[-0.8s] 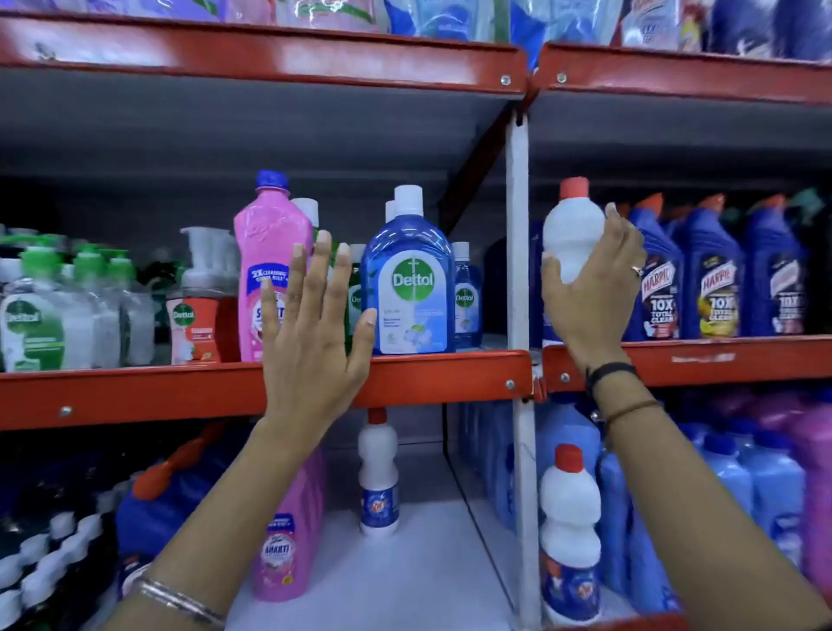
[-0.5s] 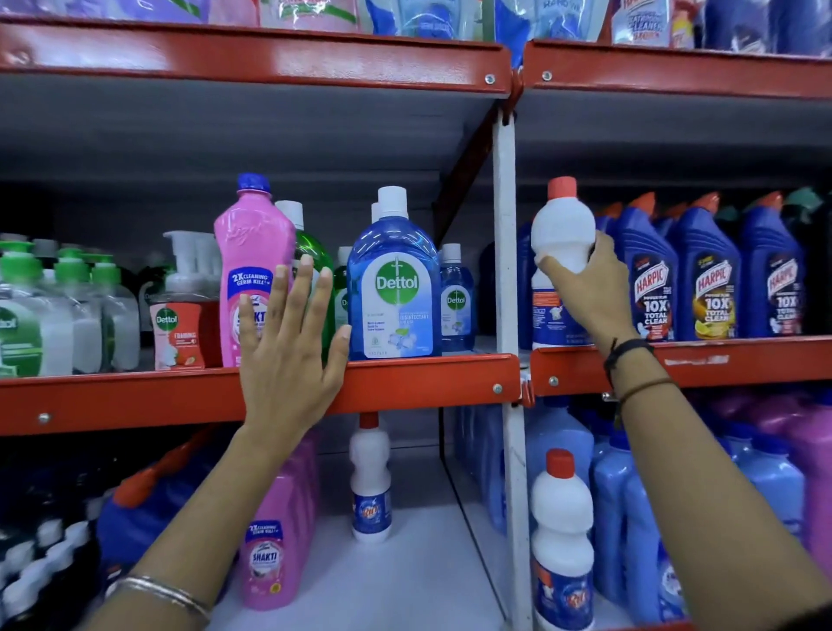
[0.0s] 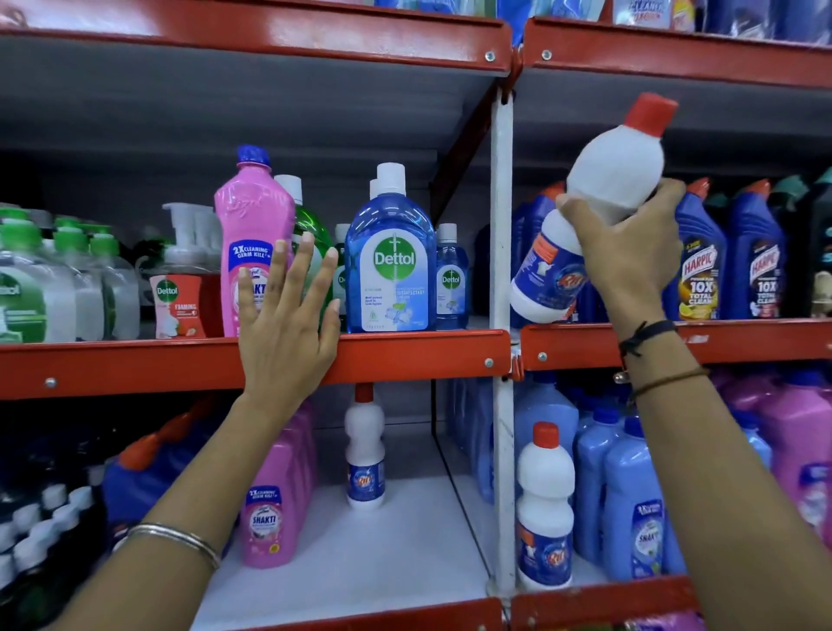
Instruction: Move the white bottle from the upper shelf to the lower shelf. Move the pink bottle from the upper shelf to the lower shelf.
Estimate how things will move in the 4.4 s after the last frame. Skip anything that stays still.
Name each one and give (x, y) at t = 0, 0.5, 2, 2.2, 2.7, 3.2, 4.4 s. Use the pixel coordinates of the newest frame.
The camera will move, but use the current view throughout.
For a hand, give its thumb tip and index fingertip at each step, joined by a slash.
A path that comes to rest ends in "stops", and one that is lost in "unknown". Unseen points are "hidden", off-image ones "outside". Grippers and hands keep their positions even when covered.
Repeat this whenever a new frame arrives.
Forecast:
white bottle with red cap: (593, 212) (472, 357) (361, 466) (360, 465) stops
white bottle with red cap: (545, 506) (545, 506) (545, 506) (545, 506) (545, 506) (545, 510) (356, 503)
left hand: (333, 300)/(322, 250) (316, 300)/(304, 246) (306, 302)/(294, 248) stops
right hand: (565, 193)/(636, 181) (445, 347)/(503, 319) (331, 462)/(381, 451) (330, 467)/(385, 448) (527, 477)/(568, 464) (520, 509)/(566, 480) (334, 505)/(382, 473)

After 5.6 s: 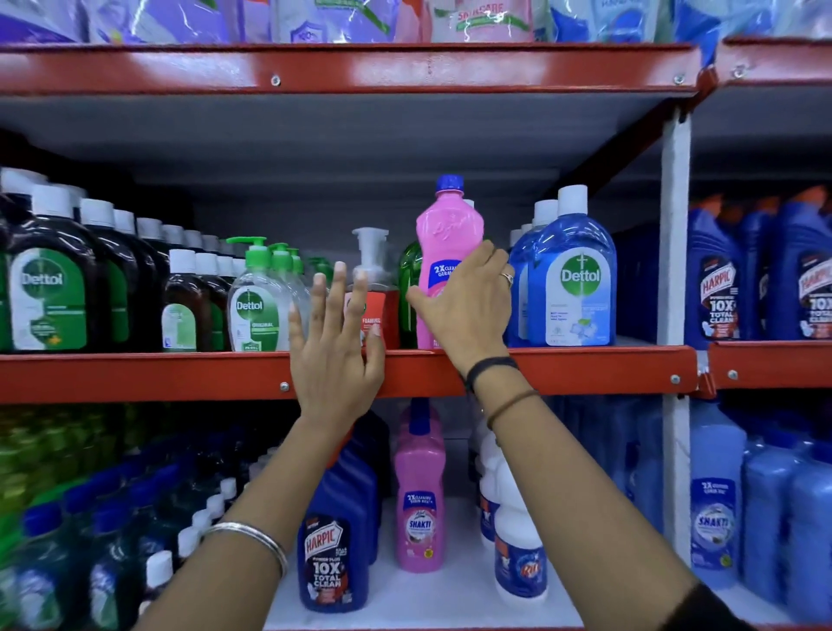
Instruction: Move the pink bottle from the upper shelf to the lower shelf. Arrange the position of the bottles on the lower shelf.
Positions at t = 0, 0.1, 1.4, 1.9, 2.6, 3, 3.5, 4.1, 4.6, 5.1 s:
pink bottle with blue cap: (449, 261) (450, 260) (432, 523) (424, 517) stops
left hand: (371, 329)/(356, 273) (372, 329)/(357, 273) (374, 327)/(358, 275) (375, 328)/(361, 277) (488, 503)/(489, 466) (504, 527)/(513, 506) (481, 525)/(494, 503) (441, 573)/(433, 531) (387, 538)/(403, 504) (382, 539)/(399, 504)
right hand: (409, 285)/(484, 241) (410, 282)/(479, 251) (392, 539)/(457, 506) (390, 527)/(454, 498) (592, 541)/(575, 523) (596, 521)/(545, 525) (595, 520)/(538, 528) (555, 581)/(525, 550) (482, 530)/(449, 527) (481, 529)/(449, 530)

